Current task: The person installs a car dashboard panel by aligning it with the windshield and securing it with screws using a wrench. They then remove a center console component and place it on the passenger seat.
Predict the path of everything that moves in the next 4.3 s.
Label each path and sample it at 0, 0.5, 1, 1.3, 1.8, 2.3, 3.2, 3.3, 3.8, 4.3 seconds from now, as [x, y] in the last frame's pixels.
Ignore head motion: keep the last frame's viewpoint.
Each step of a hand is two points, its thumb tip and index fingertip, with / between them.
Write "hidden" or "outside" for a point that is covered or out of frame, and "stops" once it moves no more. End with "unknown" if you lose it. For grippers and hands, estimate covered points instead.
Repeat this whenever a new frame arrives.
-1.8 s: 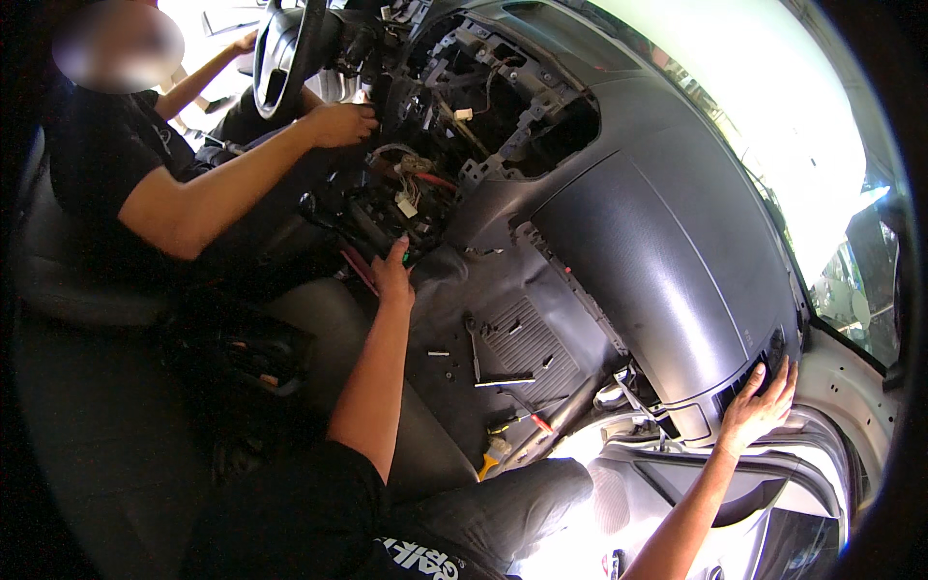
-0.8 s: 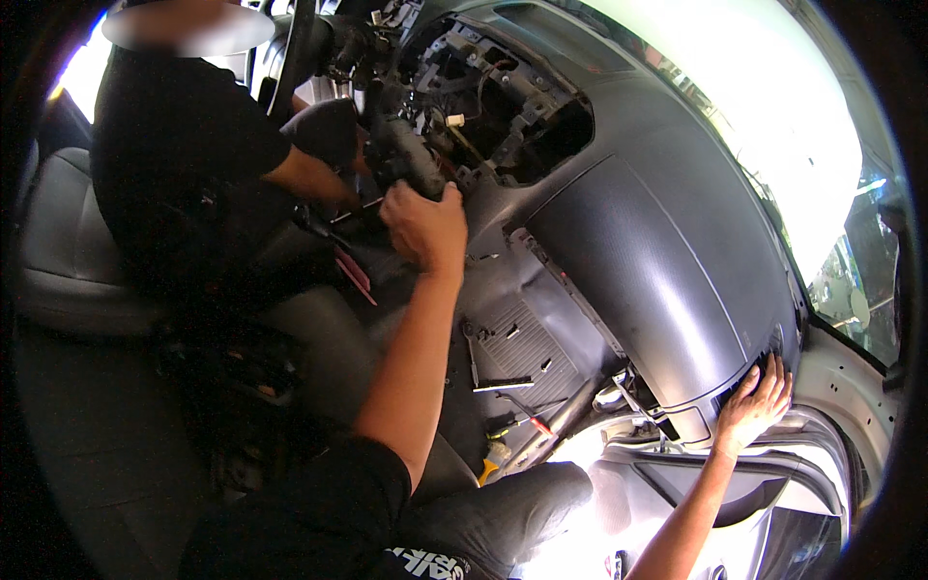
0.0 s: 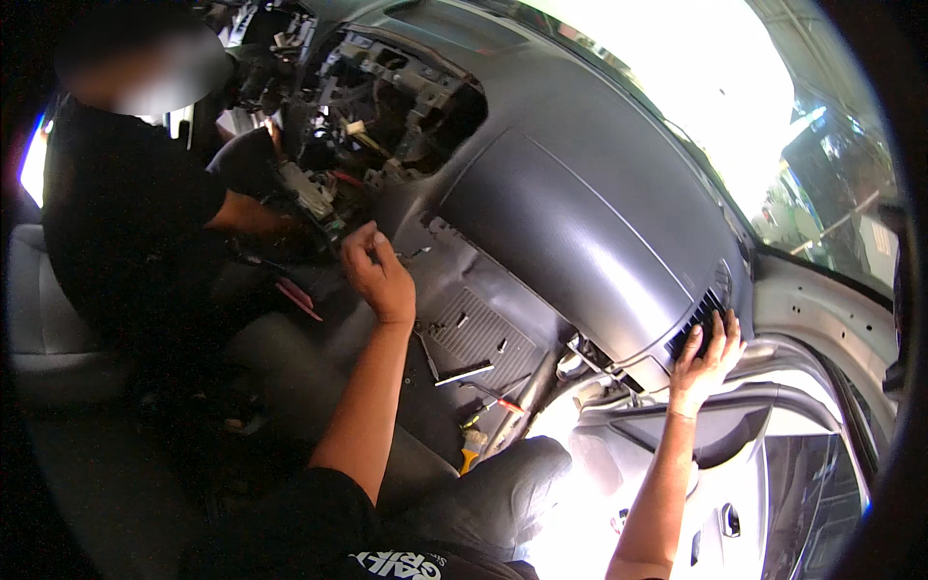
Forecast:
dark grey dashboard panel: [539, 148] [532, 147] [530, 147] [536, 150] [566, 177] [570, 177] [546, 165] [544, 163] [533, 140] [533, 140]
left hand: [379, 237]/[374, 228] [520, 284]/[531, 284] [552, 279]/[564, 284] [553, 281]/[564, 281] [552, 273]/[575, 266] [556, 272]/[581, 264] [551, 285]/[568, 280] [544, 297]/[564, 293] [334, 339]/[321, 327] [343, 343]/[331, 340]
right hand: [701, 326]/[719, 312] [692, 364]/[714, 357] [624, 376]/[648, 368] [633, 380]/[642, 380] [738, 315]/[757, 300] [720, 282]/[743, 275] [722, 290]/[749, 278] [723, 291]/[749, 280] [671, 203]/[684, 183] [571, 94]/[581, 78]

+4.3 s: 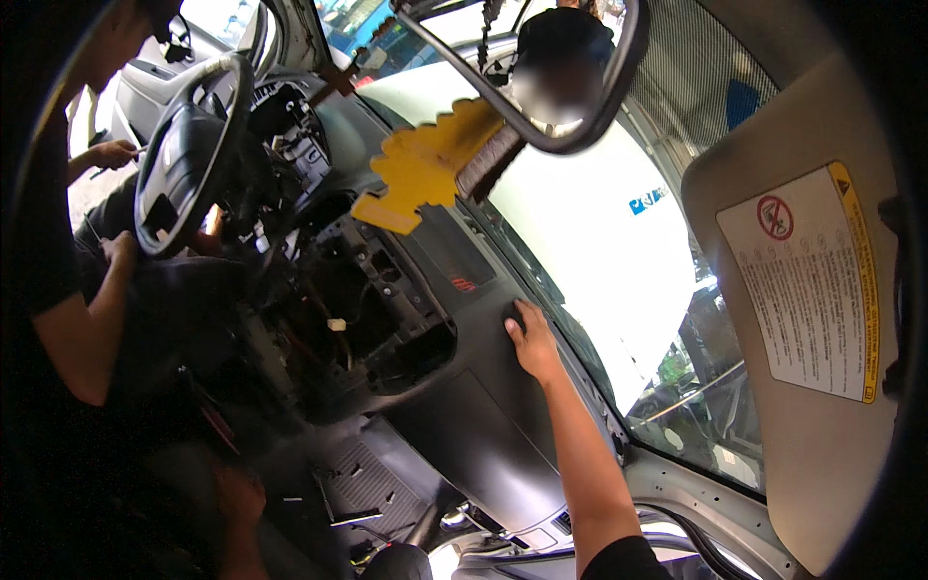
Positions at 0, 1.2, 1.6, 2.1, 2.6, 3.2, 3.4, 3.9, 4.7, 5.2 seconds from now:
left hand: [254, 477]/[241, 469] [261, 488]/[249, 485] [254, 471]/[240, 464] [524, 374]/[530, 350] [491, 291]/[488, 285] [444, 267]/[446, 256] [448, 269]/[447, 252] [449, 265]/[453, 258] [451, 265]/[452, 262] [471, 275]/[457, 262]
right hand: [509, 320]/[520, 302] [485, 259]/[490, 245] [518, 361]/[530, 334] [515, 380]/[530, 350] [519, 389]/[537, 359] [519, 388]/[538, 360] [518, 389]/[537, 361] [507, 386]/[532, 355] unknown

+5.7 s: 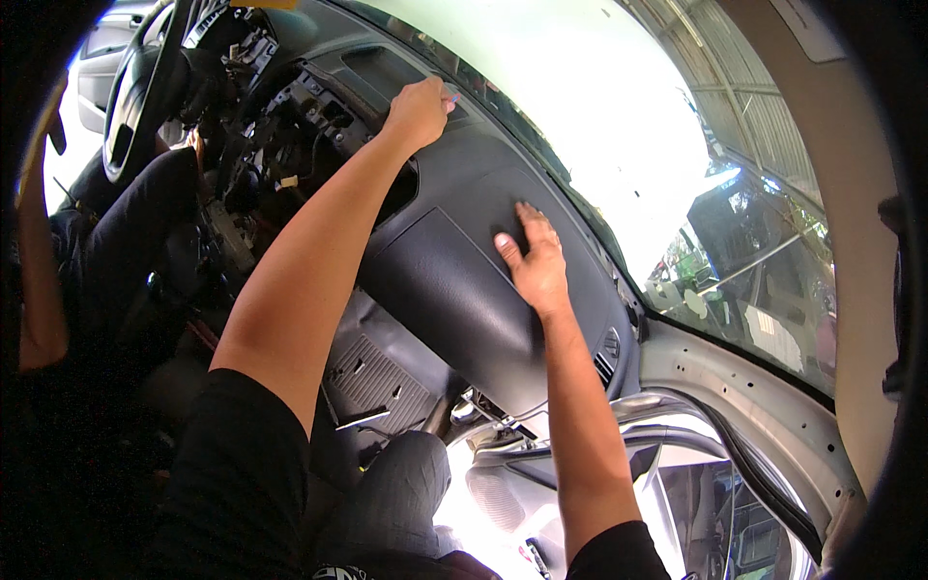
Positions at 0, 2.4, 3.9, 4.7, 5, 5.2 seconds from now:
left hand: [454, 105]/[443, 101] [521, 221]/[510, 191] [502, 191]/[493, 169] [496, 195]/[489, 176] stops
right hand: [499, 235]/[523, 202] [581, 542]/[579, 552] [539, 215]/[564, 198] [537, 213]/[561, 197] [534, 219]/[557, 198] [544, 236]/[567, 214]

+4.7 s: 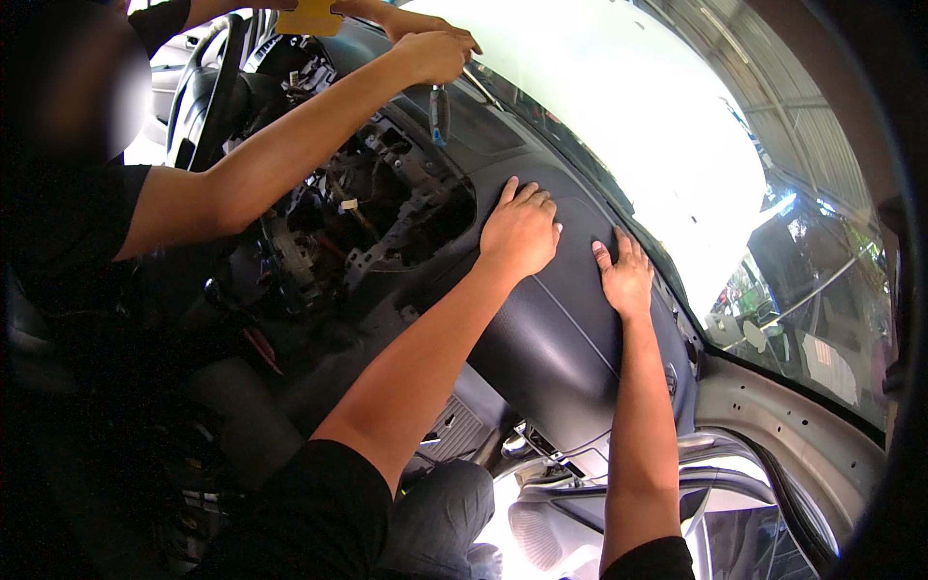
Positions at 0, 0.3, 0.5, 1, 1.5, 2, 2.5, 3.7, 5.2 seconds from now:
left hand: [555, 225]/[549, 206] [554, 221]/[547, 204] [551, 222]/[542, 204] [543, 211]/[536, 193] stops
right hand: [597, 244]/[620, 227] [594, 250]/[617, 229] [604, 268]/[627, 245] [619, 284]/[644, 264] [639, 298]/[663, 284] stops

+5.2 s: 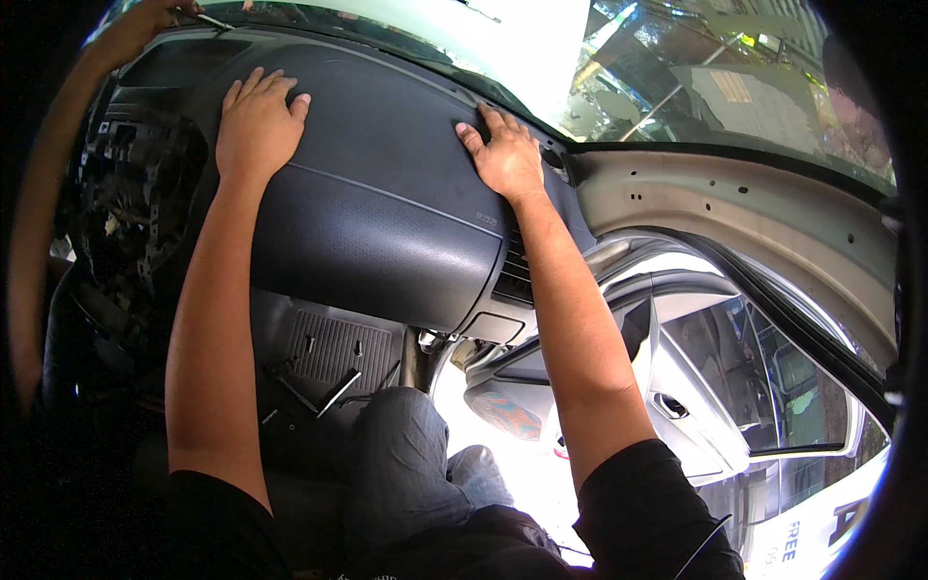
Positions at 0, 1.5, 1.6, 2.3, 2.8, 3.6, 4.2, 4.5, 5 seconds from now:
left hand: [298, 94]/[284, 77] [442, 154]/[425, 106] [434, 155]/[419, 106] [425, 150]/[411, 121] [423, 147]/[410, 121] unknown
right hand: [458, 127]/[486, 104] [456, 151]/[492, 118] [468, 158]/[503, 131] [509, 165]/[537, 143] stops

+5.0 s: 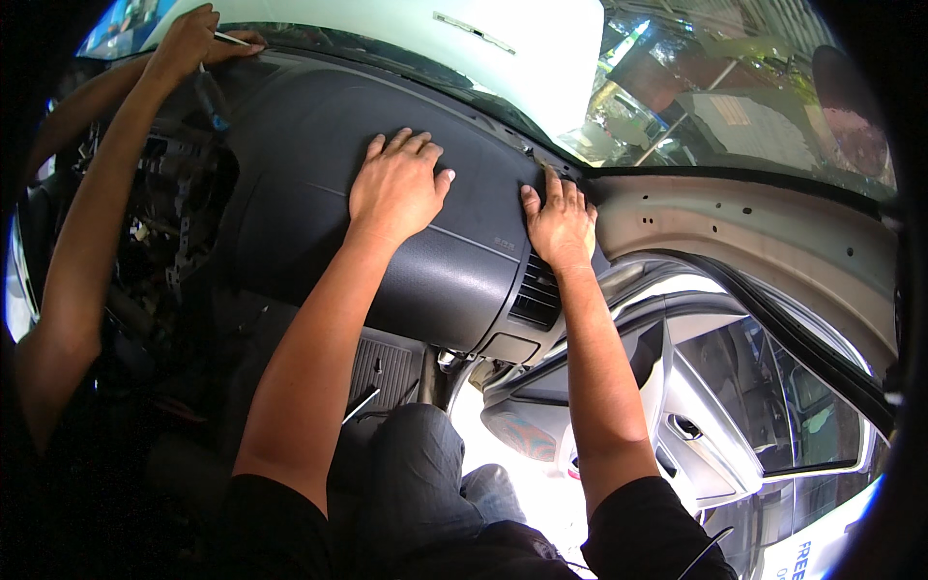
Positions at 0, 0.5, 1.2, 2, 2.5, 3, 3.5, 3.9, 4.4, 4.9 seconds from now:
right hand: [527, 189]/[554, 166] [527, 190]/[555, 166] [531, 190]/[557, 167] [531, 189]/[556, 167] [529, 189]/[556, 166] [530, 188]/[556, 167] [529, 189]/[555, 167] [546, 191]/[569, 166] [593, 286]/[615, 271] [580, 273]/[606, 264]

